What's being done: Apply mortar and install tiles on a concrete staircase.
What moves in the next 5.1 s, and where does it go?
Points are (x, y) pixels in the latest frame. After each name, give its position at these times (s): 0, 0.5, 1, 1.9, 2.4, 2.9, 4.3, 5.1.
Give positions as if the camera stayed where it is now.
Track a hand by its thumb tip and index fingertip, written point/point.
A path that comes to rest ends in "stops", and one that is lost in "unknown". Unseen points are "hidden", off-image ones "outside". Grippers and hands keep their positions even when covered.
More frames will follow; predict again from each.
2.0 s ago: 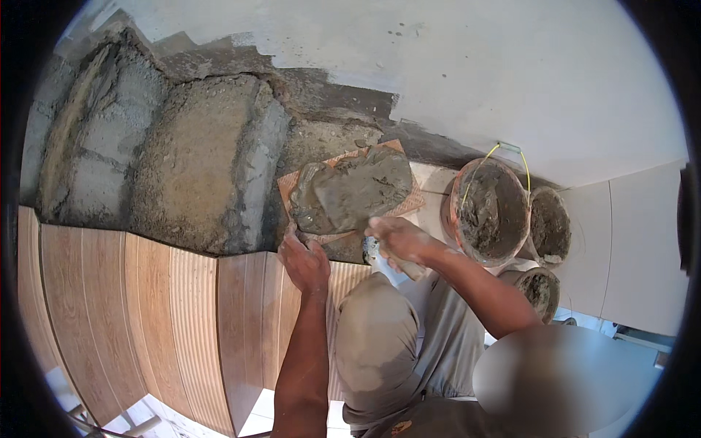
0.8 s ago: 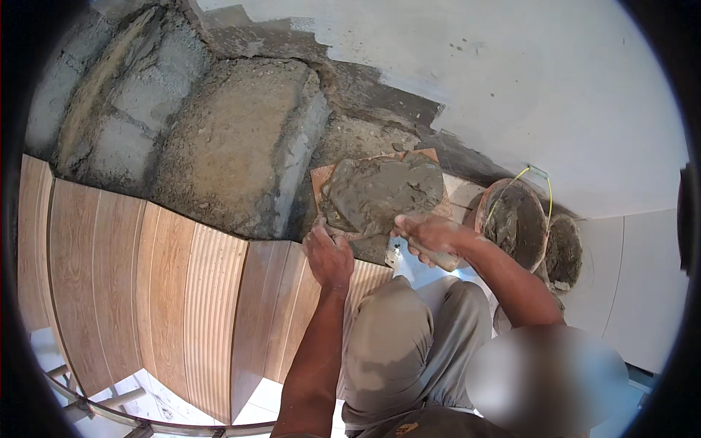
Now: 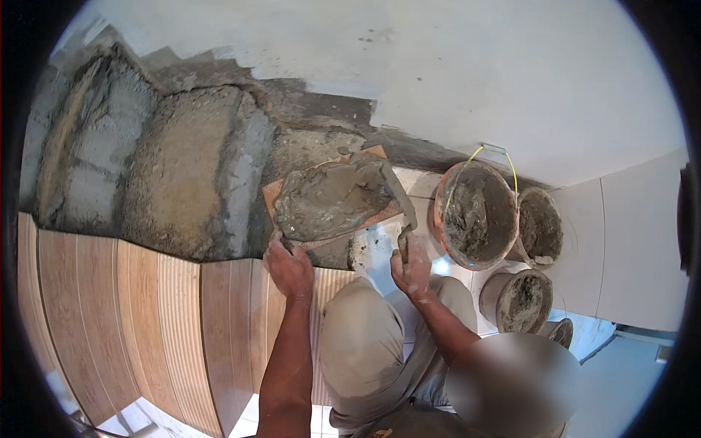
trowel with wooden handle: (406, 217) (386, 231) (412, 262) (394, 258) (387, 221) (376, 238) (496, 256) (496, 256)
left hand: (296, 249)/(279, 235) (294, 253)/(277, 237) (292, 249)/(277, 236) (294, 246)/(279, 234) (293, 247)/(277, 234) (287, 257)/(267, 238) (304, 276)/(274, 258) (305, 354)/(308, 344)
right hand: (397, 251)/(403, 235) (382, 245)/(389, 239) (408, 296)/(411, 288) (403, 277)/(412, 278) (395, 233)/(406, 229) (383, 250)/(395, 248) (485, 349)/(486, 329) unknown

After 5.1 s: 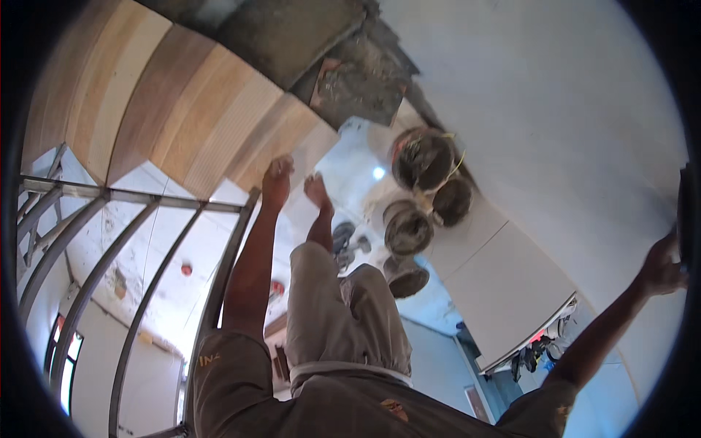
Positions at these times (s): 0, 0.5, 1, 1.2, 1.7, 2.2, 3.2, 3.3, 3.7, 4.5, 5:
wood-look tile with mortar on its back: (359, 92) (359, 92) (359, 92) (359, 92) (359, 92) (359, 92) (363, 98) (362, 97) (363, 99) (372, 118) (390, 134)
left hand: (287, 166)/(290, 161) (287, 229)/(280, 232) (311, 230)/(309, 227) (293, 262)/(290, 257) (352, 326)/(344, 323) (335, 347)/(329, 344) (326, 61)/(317, 53) (325, 61)/(316, 54) (322, 59)/(318, 59) (321, 101)/(328, 98) (351, 146)/(359, 151)

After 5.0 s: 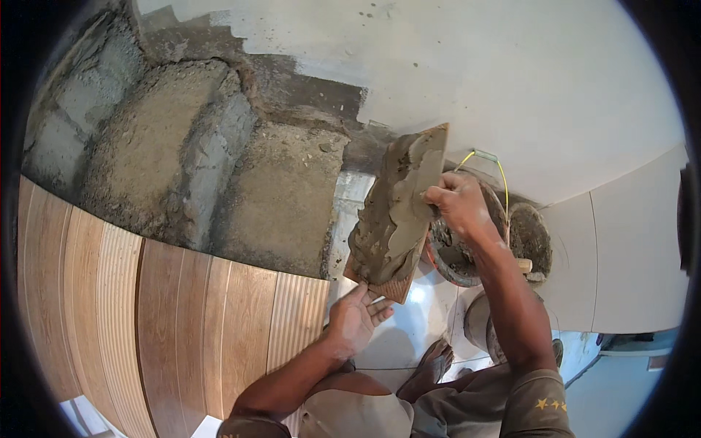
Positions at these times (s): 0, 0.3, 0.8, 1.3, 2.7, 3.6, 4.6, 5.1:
wood-look tile with mortar on its back: (399, 214) (388, 220) (360, 212) (355, 209) (367, 211) (359, 208) (348, 204) (371, 206)
left hand: (360, 283)/(377, 282) (361, 291)/(378, 293) (344, 283)/(356, 279) (362, 293)/(366, 286) (324, 269)/(311, 272) stops
right hand: (428, 192)/(434, 201) (392, 202)/(399, 203) (358, 200)/(368, 203) (349, 201)/(353, 200) (330, 198)/(338, 205) (319, 281)/(320, 270) (342, 208)/(337, 202) (445, 343)/(438, 341)

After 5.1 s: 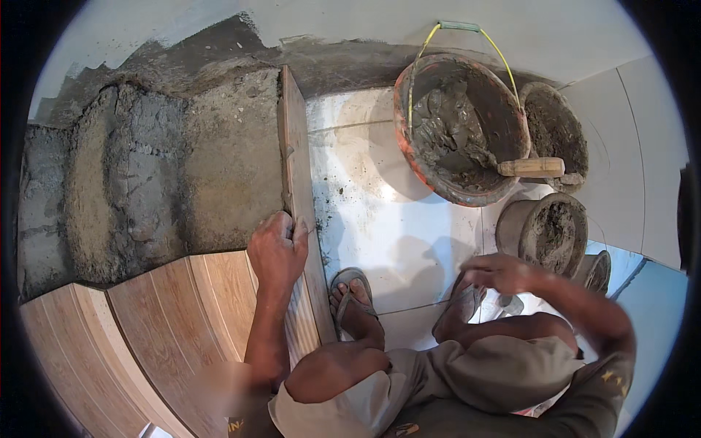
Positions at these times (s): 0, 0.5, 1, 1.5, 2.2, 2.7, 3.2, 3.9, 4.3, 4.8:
rubber mallet: (507, 307) (489, 284) (459, 248) (403, 190) (329, 156) (331, 170) (334, 168) (337, 171) (339, 168) (340, 176)
right hand: (469, 279)/(464, 272) (523, 261)/(516, 250) (539, 299)/(535, 279) (437, 225)/(445, 226) (337, 161)/(328, 161) (339, 173)/(332, 174) (337, 176)/(330, 177) (343, 180)/(333, 181) (340, 181)/(332, 179) (339, 193)/(328, 194)

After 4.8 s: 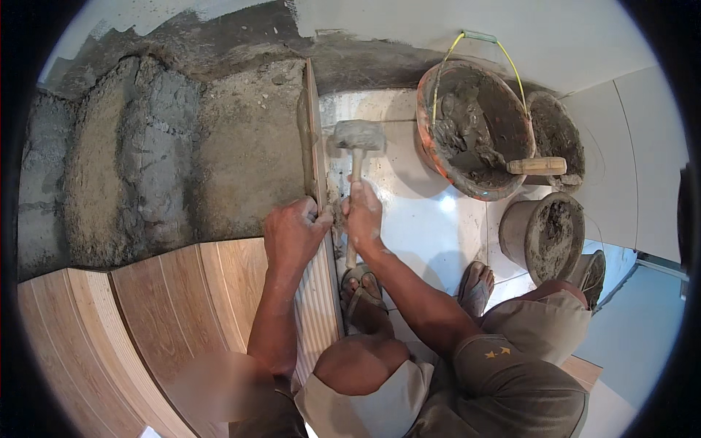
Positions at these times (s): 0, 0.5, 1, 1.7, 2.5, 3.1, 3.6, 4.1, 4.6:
wood-look tile with mortar on its back: (314, 134) (319, 143) (314, 148) (318, 147) stops
rubber mallet: (357, 166) (356, 194) (340, 198) (351, 177) (353, 155) (343, 148) (343, 149) (344, 154) (346, 155)
left hand: (325, 214)/(310, 218) (316, 211)/(301, 219) (309, 212)/(297, 224) (312, 206)/(298, 226) (309, 210)/(294, 228) (315, 213)/(302, 225) stops
right hand: (354, 184)/(341, 185) (354, 215)/(344, 213) (342, 223)/(331, 223) (353, 200)/(343, 198) (352, 178)/(341, 180) (346, 166)/(339, 169) (349, 168)/(342, 169) (347, 175)/(339, 176) (349, 175)/(343, 178)

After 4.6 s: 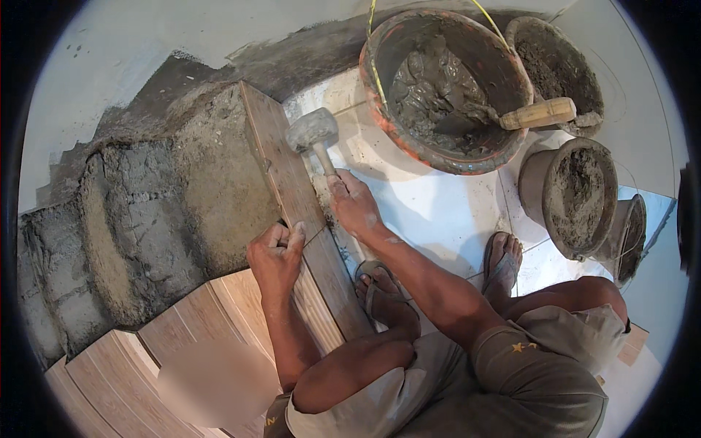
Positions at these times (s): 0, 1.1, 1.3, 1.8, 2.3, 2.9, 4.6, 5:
rubber mallet: (323, 158) (318, 163) (317, 165) (317, 166) (323, 169) (329, 171) (319, 163) (316, 162)
left hand: (299, 229)/(287, 245) (300, 228)/(289, 244) (299, 229)/(288, 245) (297, 229)/(286, 245) (298, 229)/(286, 247) (282, 217)/(281, 246) (299, 228)/(283, 251) (301, 230)/(288, 248)
right hand: (330, 178)/(328, 181) (332, 185)/(329, 185) (331, 187)/(328, 185) (330, 190)/(328, 185) (331, 193)/(328, 192) (337, 193)/(334, 191) (330, 180)/(327, 183) (331, 181)/(327, 183)

